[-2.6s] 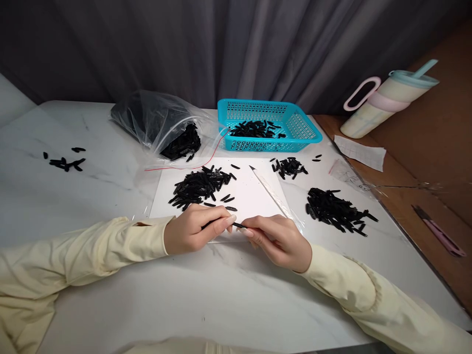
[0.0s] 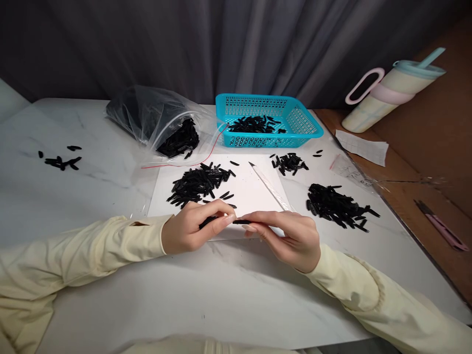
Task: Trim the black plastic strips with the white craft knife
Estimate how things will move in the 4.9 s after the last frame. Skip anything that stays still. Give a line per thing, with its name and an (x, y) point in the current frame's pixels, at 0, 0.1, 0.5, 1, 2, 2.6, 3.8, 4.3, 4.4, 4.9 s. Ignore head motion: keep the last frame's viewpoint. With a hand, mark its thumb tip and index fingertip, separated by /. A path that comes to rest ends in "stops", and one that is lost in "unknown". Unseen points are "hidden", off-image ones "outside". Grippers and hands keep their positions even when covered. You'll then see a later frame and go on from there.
handful of black plastic strips: (207, 222) (207, 222) (208, 226) (208, 224) hidden (209, 242) stops
left hand: (227, 218)/(233, 223) (227, 218)/(234, 224) (230, 226)/(235, 223) (229, 222)/(234, 224) (236, 223)/(225, 243) (234, 220)/(228, 240) (236, 213)/(228, 238) stops
right hand: (252, 224)/(243, 223) (253, 222)/(244, 223) (253, 220)/(246, 224) (247, 223)/(242, 224) (241, 232)/(264, 235) (243, 229)/(245, 230) (246, 228)/(244, 231) stops

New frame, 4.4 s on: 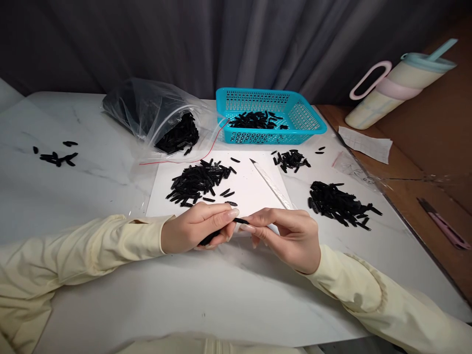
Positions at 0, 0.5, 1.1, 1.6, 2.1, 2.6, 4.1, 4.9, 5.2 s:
white craft knife: (270, 185) (270, 185) (270, 185) (268, 176) (319, 169) (302, 188) (331, 213) (335, 215) (326, 269)
black plastic strip: (242, 221) (241, 221) (242, 221) (240, 218) (238, 216) (238, 215) (240, 214) (239, 212) (239, 208)
left hand: (237, 211)/(227, 237) (237, 212)/(227, 238) (241, 214)/(230, 236) (238, 212)/(223, 231) (237, 210)/(220, 228) (236, 210)/(219, 232) (238, 211)/(224, 234) (237, 210)/(224, 232) (237, 207)/(227, 227)
right hand: (248, 227)/(246, 230) (250, 226)/(247, 233) (252, 223)/(245, 231) (268, 180)/(254, 162) (307, 176)/(309, 175) (264, 208)/(266, 217) (253, 217)/(263, 227) (254, 216)/(259, 224) (253, 220)/(251, 226)

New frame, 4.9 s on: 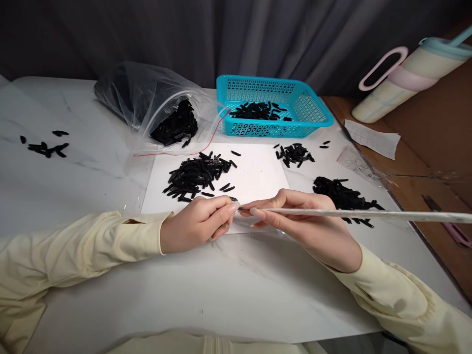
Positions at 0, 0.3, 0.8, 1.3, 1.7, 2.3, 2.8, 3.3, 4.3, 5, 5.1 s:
white craft knife: (347, 213) (333, 271) (288, 277) (337, 269) (314, 225) (271, 203) (267, 185) stops
handful of black plastic strips: hidden (213, 234) (214, 229) (213, 228) (211, 217) (217, 197) (221, 182) (229, 200) (215, 194) (210, 208) (210, 208)
left hand: (237, 206)/(224, 229) (237, 203)/(227, 224) (237, 200)/(227, 221) (238, 201)/(227, 220) (238, 189)/(231, 211) (277, 95)/(265, 112) (255, 158)/(252, 187) (249, 185)/(242, 198) (242, 176)/(234, 190) (247, 196)/(233, 209) (248, 196)/(234, 207)
right hand: (256, 213)/(261, 222) (254, 217)/(253, 223) (250, 217)/(246, 220) (259, 202)/(257, 206) (261, 194)/(257, 191) (272, 184)/(256, 168) (244, 201)/(249, 201) (227, 210)/(243, 212) (248, 208)/(249, 219) (251, 209)/(245, 215) (251, 208)/(245, 214)

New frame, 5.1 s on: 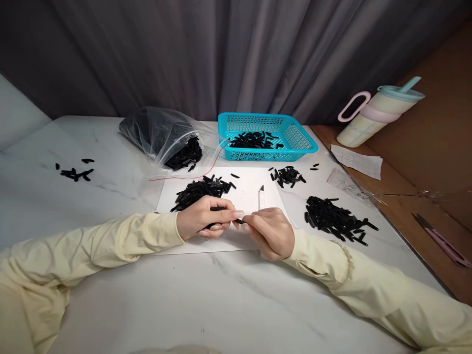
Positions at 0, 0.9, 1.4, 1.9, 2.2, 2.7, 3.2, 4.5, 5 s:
handful of black plastic strips: (212, 224) (214, 209) (213, 210) (214, 211) (216, 211) (218, 213) (216, 211) (218, 231) (219, 224)
left hand: (244, 214)/(232, 224) (243, 211)/(228, 221) (239, 210)/(225, 221) (241, 210)/(226, 222) (244, 212)/(230, 223) (246, 215)/(236, 228) (245, 214)/(233, 224) (240, 212)/(241, 232) (242, 228)/(238, 240)
right hand: (247, 225)/(243, 231) (246, 225)/(244, 233) (245, 224)/(245, 232) (244, 226)/(241, 229) (238, 230)/(240, 231) (233, 231)/(238, 214) (238, 220)/(244, 216) (256, 222)/(251, 223) (256, 228)/(245, 225)

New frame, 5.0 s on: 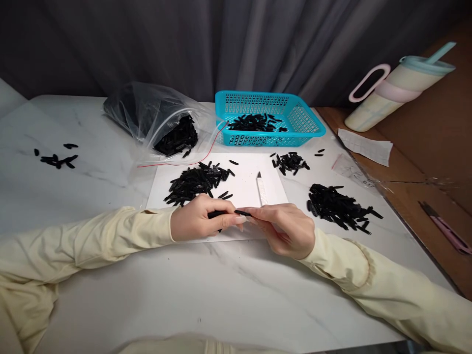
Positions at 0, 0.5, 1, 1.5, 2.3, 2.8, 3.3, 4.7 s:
handful of black plastic strips: (216, 214) (216, 215) (216, 214) (216, 215) (217, 216) (219, 219) (219, 218) (212, 238)
black plastic strip: (242, 212) (242, 214) (242, 213) (242, 213) (242, 215) (240, 221) (239, 217) (251, 221)
left hand: (241, 218)/(236, 231) (240, 219)/(236, 231) (242, 220)/(235, 230) (243, 224)/(238, 231) (241, 223)/(234, 233) (243, 231)/(238, 233) (244, 228)/(231, 234) (246, 214)/(249, 245)
right hand: (256, 218)/(245, 215) (256, 219)/(243, 216) (257, 218)/(245, 217) (258, 218)/(246, 221) (257, 220)/(247, 222) (248, 229)/(243, 224) (243, 226)/(245, 219) (254, 212)/(261, 213)

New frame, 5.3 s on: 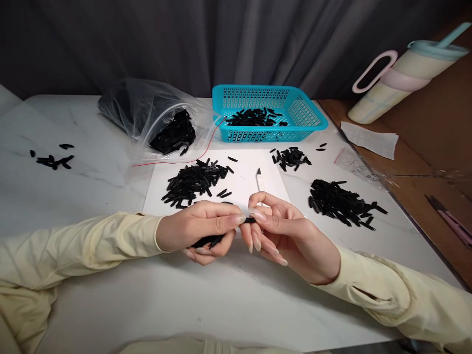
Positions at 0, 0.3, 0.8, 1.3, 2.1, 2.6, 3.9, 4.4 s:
black plastic strip: (249, 220) (251, 223) (249, 220) (247, 219) (248, 224) (250, 222) (303, 205) hidden
left hand: (245, 217)/(245, 243) (246, 222)/(244, 245) (243, 217)/(244, 244) (243, 211)/(241, 245) (246, 213)/(247, 246) (247, 226)/(245, 246) (252, 224)/(254, 247) (251, 227)/(250, 249)
right hand: (251, 214)/(256, 213) (254, 214)/(258, 209) (251, 213)/(257, 210) (252, 211)/(257, 212) (251, 214)/(253, 209) (251, 205)/(254, 205) (312, 213)/(306, 214) (340, 235)/(334, 244)

